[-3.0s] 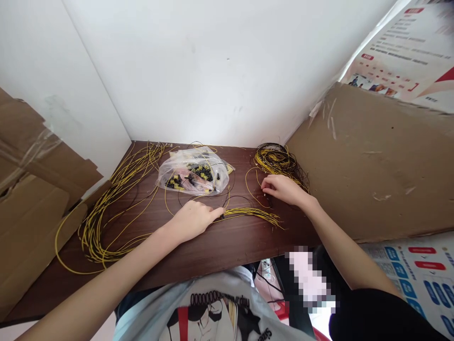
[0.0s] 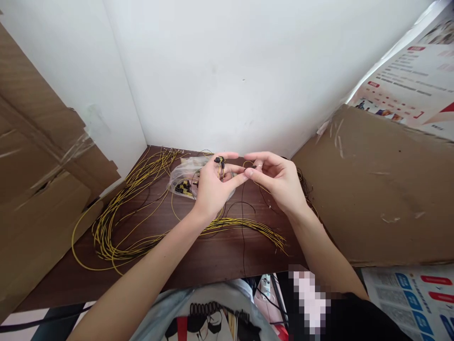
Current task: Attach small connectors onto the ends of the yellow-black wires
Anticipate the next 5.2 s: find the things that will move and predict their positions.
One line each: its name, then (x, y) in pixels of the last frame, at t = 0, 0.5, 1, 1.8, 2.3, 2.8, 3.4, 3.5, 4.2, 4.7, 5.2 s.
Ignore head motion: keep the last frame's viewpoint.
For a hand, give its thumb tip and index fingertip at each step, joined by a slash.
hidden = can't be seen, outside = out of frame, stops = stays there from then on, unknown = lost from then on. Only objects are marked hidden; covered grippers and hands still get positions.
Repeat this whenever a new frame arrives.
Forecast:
wire with yellow-black connector: (177, 207) (180, 181) (164, 185) (159, 190) (168, 195) (175, 206) (160, 208) (159, 209) (168, 205) (169, 205) (167, 198)
wire with black connector: (245, 189) (243, 159) (219, 132) (236, 123) (275, 114) (251, 179) (240, 196) (240, 196) (231, 164) (225, 166) (214, 157)
left hand: (251, 174)/(237, 157) (209, 141)/(186, 134) (147, 113)/(117, 115) (133, 112)/(97, 111) (156, 129)/(123, 125) (192, 148)/(175, 138) (238, 178)/(234, 170) (238, 179)/(236, 172) (187, 160)/(179, 152) (187, 155)/(176, 145) (179, 144)/(159, 134)
right hand: (246, 171)/(246, 160) (262, 167)/(254, 170) (298, 147)/(295, 151) (340, 129)/(340, 125) unknown

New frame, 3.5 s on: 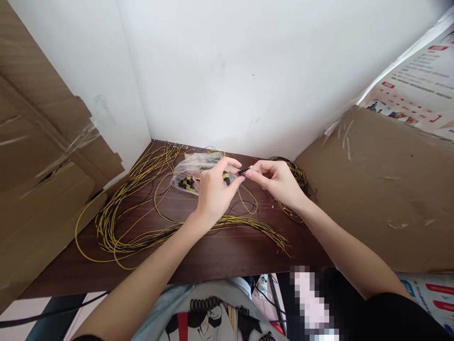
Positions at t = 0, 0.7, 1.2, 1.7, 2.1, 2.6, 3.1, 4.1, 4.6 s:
wire with yellow-black connector: (163, 204) (172, 200) (173, 200) (172, 193) (165, 193) (163, 190) (170, 193) (159, 191) (161, 209)
wire with black connector: (245, 194) (237, 161) (231, 163) (220, 153) (197, 146) (195, 145) (209, 157) (226, 164) (243, 133)
left hand: (244, 177)/(242, 170) (193, 155)/(185, 146) (194, 150)/(182, 139) (186, 138)/(167, 127) (169, 129)/(141, 120) (169, 130)/(143, 116) (187, 142)/(175, 130) (223, 173)/(226, 166) (173, 164)/(176, 158)
right hand: (244, 174)/(251, 182) (288, 171)/(286, 173) (272, 186)/(272, 188) (274, 179)/(274, 176) (282, 181)/(283, 181) (299, 181)/(297, 182) (293, 170)/(290, 171) (235, 167)/(225, 160) (274, 109)/(273, 119)

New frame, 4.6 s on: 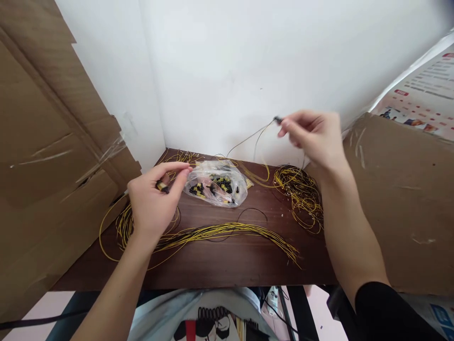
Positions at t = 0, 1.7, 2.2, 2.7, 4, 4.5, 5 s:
long bundle of yellow-black wires: (124, 237) (124, 237) (124, 237) (124, 237) (124, 237) (127, 242) (129, 245)
wire with yellow-black connector: (176, 213) (251, 188) (277, 222) (277, 230) (204, 305) (199, 304) (194, 299)
wire with black connector: (252, 142) (228, 153) stops
left hand: (188, 172)/(190, 166) (145, 124)/(167, 140) (227, 178)/(225, 182) (263, 195)/(257, 202) (216, 271)/(215, 271) (210, 261)/(209, 262) (207, 252)/(204, 255)

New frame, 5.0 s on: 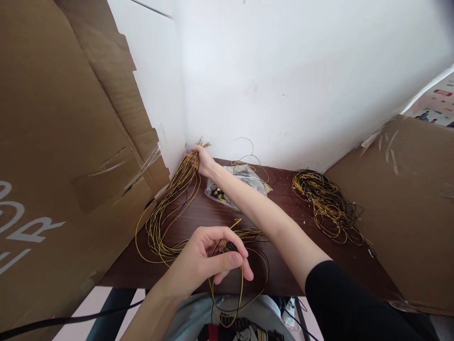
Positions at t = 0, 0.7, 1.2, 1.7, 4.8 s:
wire with yellow-black connector: (239, 303) (236, 303) (236, 300) (229, 300) (174, 239)
left hand: (247, 257)/(242, 260) (246, 251)/(241, 254) (243, 244)/(240, 248) (238, 237)/(235, 241) (198, 164)/(201, 160)
right hand: (192, 148)/(190, 154) (195, 167)/(198, 166) (191, 169)/(189, 166) (189, 155)/(182, 158) unknown

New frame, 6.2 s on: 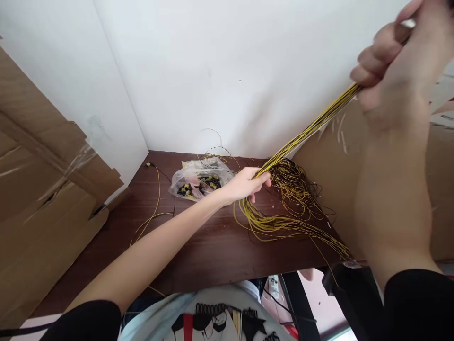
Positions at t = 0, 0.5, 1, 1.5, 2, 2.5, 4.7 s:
long bundle of yellow-black wires: (252, 189) (249, 178) (252, 176) (268, 180) (263, 188) stops
wire with yellow-black connector: (150, 218) (150, 218) (150, 218) (150, 218) (150, 218) (150, 227) (106, 248)
left hand: (271, 174)/(270, 186) (250, 170)/(254, 174) (256, 168)/(259, 148) (239, 169)/(249, 165) (176, 216)/(174, 204) (148, 231)/(149, 226) unknown

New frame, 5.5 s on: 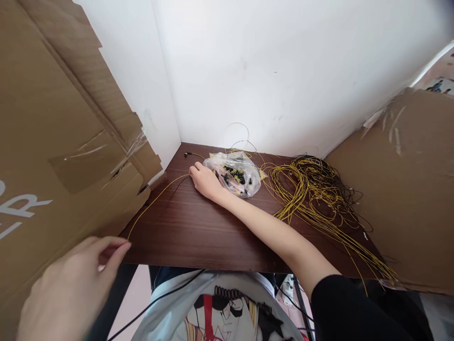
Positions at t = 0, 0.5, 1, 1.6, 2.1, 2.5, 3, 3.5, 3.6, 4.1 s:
wire with yellow-black connector: (145, 208) (161, 210) (154, 195) (151, 207) (150, 204) (154, 209) stops
right hand: (194, 175)/(192, 175) (193, 162)/(188, 163) unknown

